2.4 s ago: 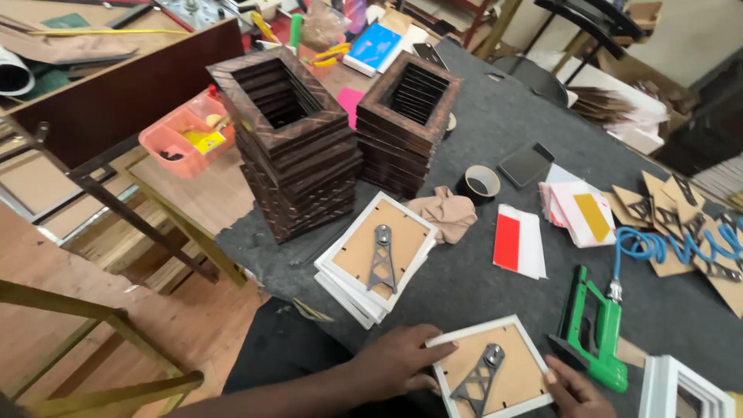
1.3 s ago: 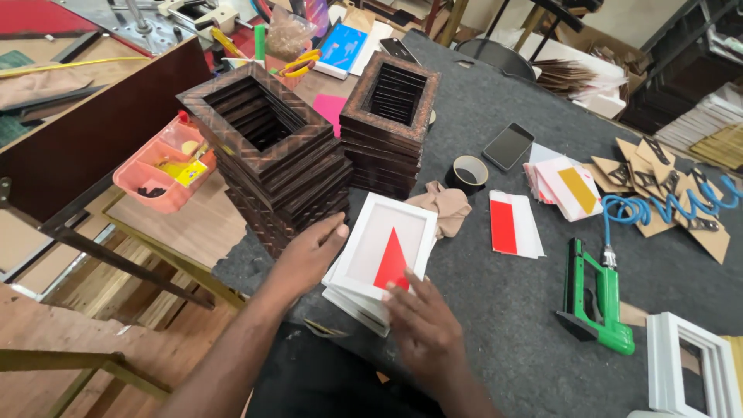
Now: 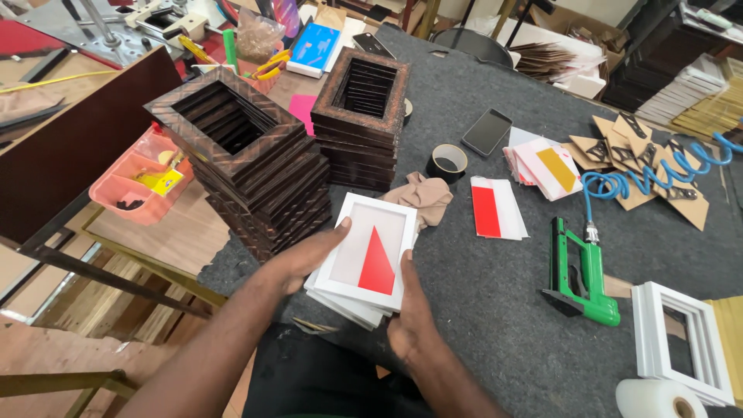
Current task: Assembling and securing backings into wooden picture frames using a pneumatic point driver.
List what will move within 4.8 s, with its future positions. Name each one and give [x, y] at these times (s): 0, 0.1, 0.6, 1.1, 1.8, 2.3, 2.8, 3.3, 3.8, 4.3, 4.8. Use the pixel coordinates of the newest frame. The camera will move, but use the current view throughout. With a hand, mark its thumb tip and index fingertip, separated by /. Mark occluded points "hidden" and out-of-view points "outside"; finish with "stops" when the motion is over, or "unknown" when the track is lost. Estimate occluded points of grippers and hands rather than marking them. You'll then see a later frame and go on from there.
white picture frame with red triangle: [368, 252] [372, 254] [376, 260] [409, 289] [401, 306] [407, 303] [402, 300] [387, 269] [376, 263] [382, 260] [382, 260]
stack of white picture frames: [360, 284] [363, 286] [369, 291] [402, 312] [407, 262] [412, 260] [409, 258] [383, 283] [366, 304] stops
left hand: [347, 221]/[357, 239] [353, 228]/[362, 247] [365, 241]/[363, 240] [398, 280]/[377, 243] [333, 280]/[363, 227] [346, 292]/[367, 230] [367, 319]/[365, 227] [364, 275]/[358, 253] [356, 258]/[347, 270] [345, 246]/[327, 239] [249, 278]/[216, 228]
right hand: [409, 255]/[385, 256] [413, 258]/[386, 258] [410, 272]/[398, 263] [442, 305]/[438, 283] [425, 332]/[423, 287] [427, 327]/[431, 279] [407, 327]/[420, 270] [408, 298]/[403, 286] [406, 279]/[396, 301] [450, 286]/[429, 300] [735, 359]/[722, 363]

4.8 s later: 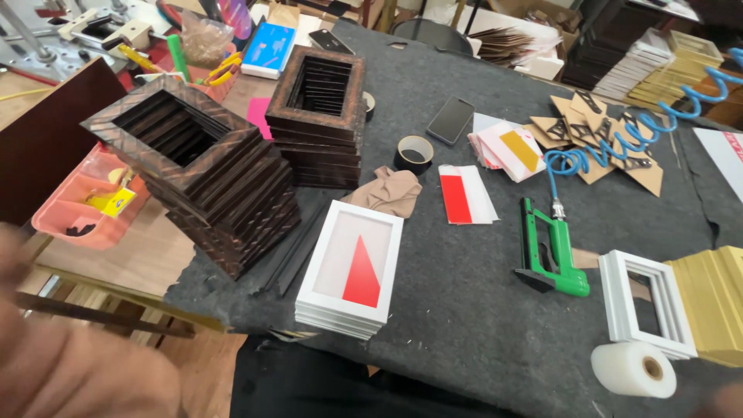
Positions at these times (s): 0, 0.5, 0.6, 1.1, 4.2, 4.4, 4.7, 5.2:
off-white picture frame: [651, 303] [651, 303] [651, 303] [651, 303] [472, 296] [465, 277] stops
left hand: [185, 299]/[144, 251] [170, 260]/[147, 207] [183, 254]/[170, 221] [177, 218]/[175, 191] unknown
right hand: [688, 320]/[678, 325] outside/[739, 343] [691, 353]/[683, 355] [722, 391]/[713, 392] [495, 293]/[494, 288] [466, 224]/[492, 215] [440, 211]/[480, 197] [481, 225]/[486, 209]

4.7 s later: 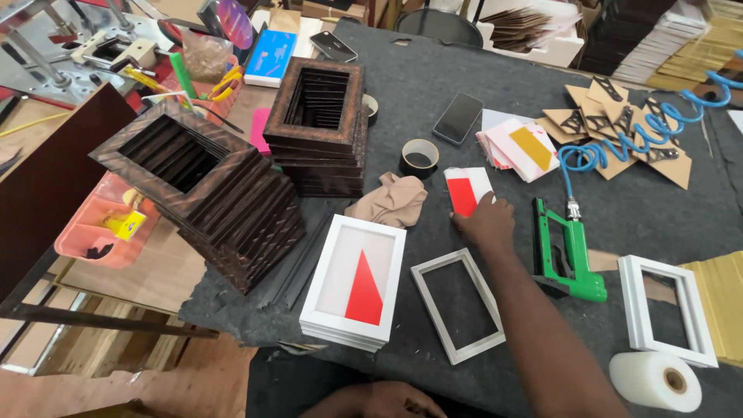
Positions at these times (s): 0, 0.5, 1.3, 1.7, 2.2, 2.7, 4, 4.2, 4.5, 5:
bundle of plastic sheets with red stripe: [469, 189] [489, 208] [473, 318] [478, 323] [488, 323] [491, 323] [520, 328] [522, 333] [542, 341] [509, 403]
clear plastic sheet with pink corner: hidden hidden hidden hidden hidden hidden hidden hidden [491, 338] [471, 401]
left hand: outside outside/[465, 415] [483, 334]/[477, 284] [483, 338]/[481, 289] [487, 335]/[471, 279] [483, 330]/[473, 278] [489, 382]/[476, 263] [482, 385]/[477, 264] [488, 382]/[479, 273] [479, 355]/[478, 361]
right hand: [450, 217]/[491, 201] [491, 233]/[497, 214] [471, 355]/[480, 305] [471, 357]/[478, 307] [476, 354]/[480, 309] [481, 355]/[482, 311] [483, 389]/[508, 314] [480, 394]/[511, 317] [487, 400]/[520, 302] [527, 397]/[488, 370]

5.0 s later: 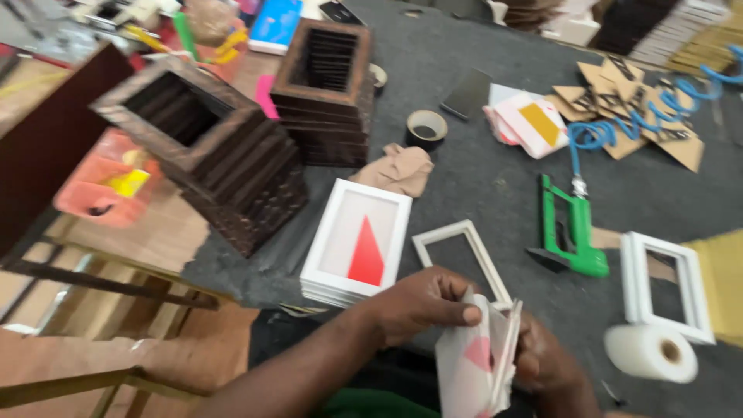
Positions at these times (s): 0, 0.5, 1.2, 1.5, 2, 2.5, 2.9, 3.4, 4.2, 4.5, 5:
bundle of plastic sheets with red stripe: [504, 354] [579, 363] [680, 323] outside [601, 304] stops
clear plastic sheet with pink corner: [464, 360] [472, 365] [471, 282] [324, 206] [476, 289] [487, 314] [484, 321] [483, 326] [485, 337] [502, 325] [492, 314]
left hand: [475, 316]/[473, 323] [506, 323]/[491, 325] [445, 211]/[442, 220] [283, 155]/[286, 167] [448, 243]/[438, 232] [468, 257]/[486, 268] [470, 276]/[470, 284] [473, 281]/[482, 256] [474, 278]/[469, 209] [451, 235]/[448, 184] [479, 297]/[501, 252]
right hand: [519, 361]/[481, 336] [555, 362]/[533, 352] [692, 361]/[647, 333] outside [582, 296]/[569, 275] [533, 331]/[530, 318] [529, 337]/[528, 322] [531, 341]/[531, 330] [533, 352]/[532, 332] [549, 343]/[548, 322] [531, 332]/[526, 322]

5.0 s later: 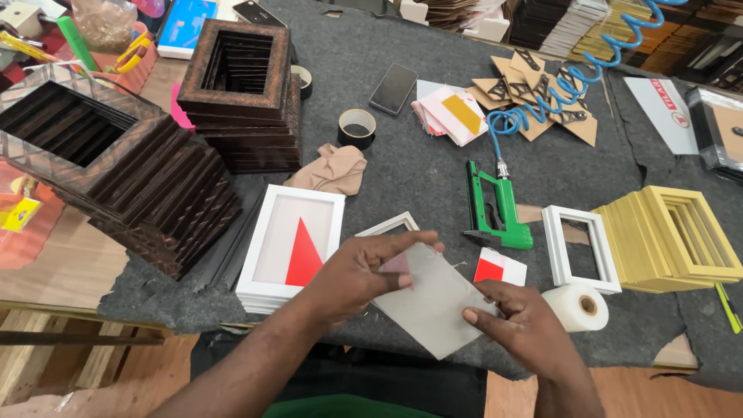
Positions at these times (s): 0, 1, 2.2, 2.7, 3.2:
white picture frame with red triangle: [291, 240] [291, 240] [316, 254] [261, 237] [269, 240]
stack of white picture frames: [274, 295] [274, 295] [303, 289] [279, 291] [279, 291]
clear plastic sheet with pink corner: [432, 300] [430, 284] [384, 286] [328, 218] [372, 242]
left hand: [414, 285]/[432, 239] [405, 265]/[390, 260] [349, 275]/[356, 245] [257, 221]/[260, 208] [264, 229]/[238, 196]
right hand: [470, 311]/[466, 302] [480, 290]/[474, 276] [407, 291]/[411, 265] [318, 260]/[316, 213] [403, 253]/[406, 219]

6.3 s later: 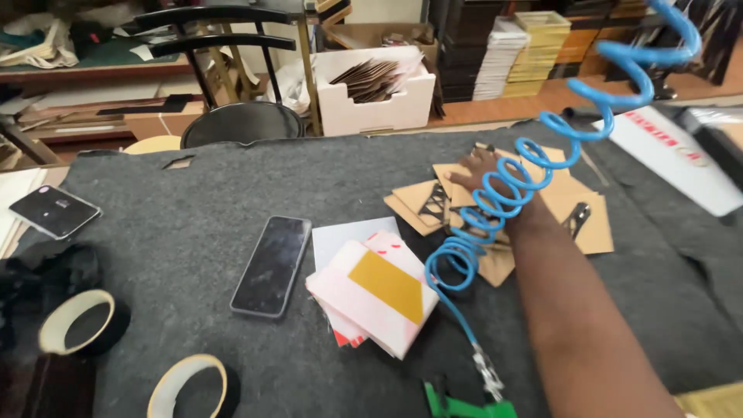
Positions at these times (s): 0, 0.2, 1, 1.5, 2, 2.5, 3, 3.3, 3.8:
brown backing board with black stand: hidden hidden [483, 160] [366, 335] outside stops
right hand: [475, 193]/[454, 177] [458, 206]/[449, 191] [496, 158]/[500, 154] [400, 339]/[394, 328] outside outside/[318, 395] outside/[312, 398] outside/[310, 398] [401, 294]/[419, 292]

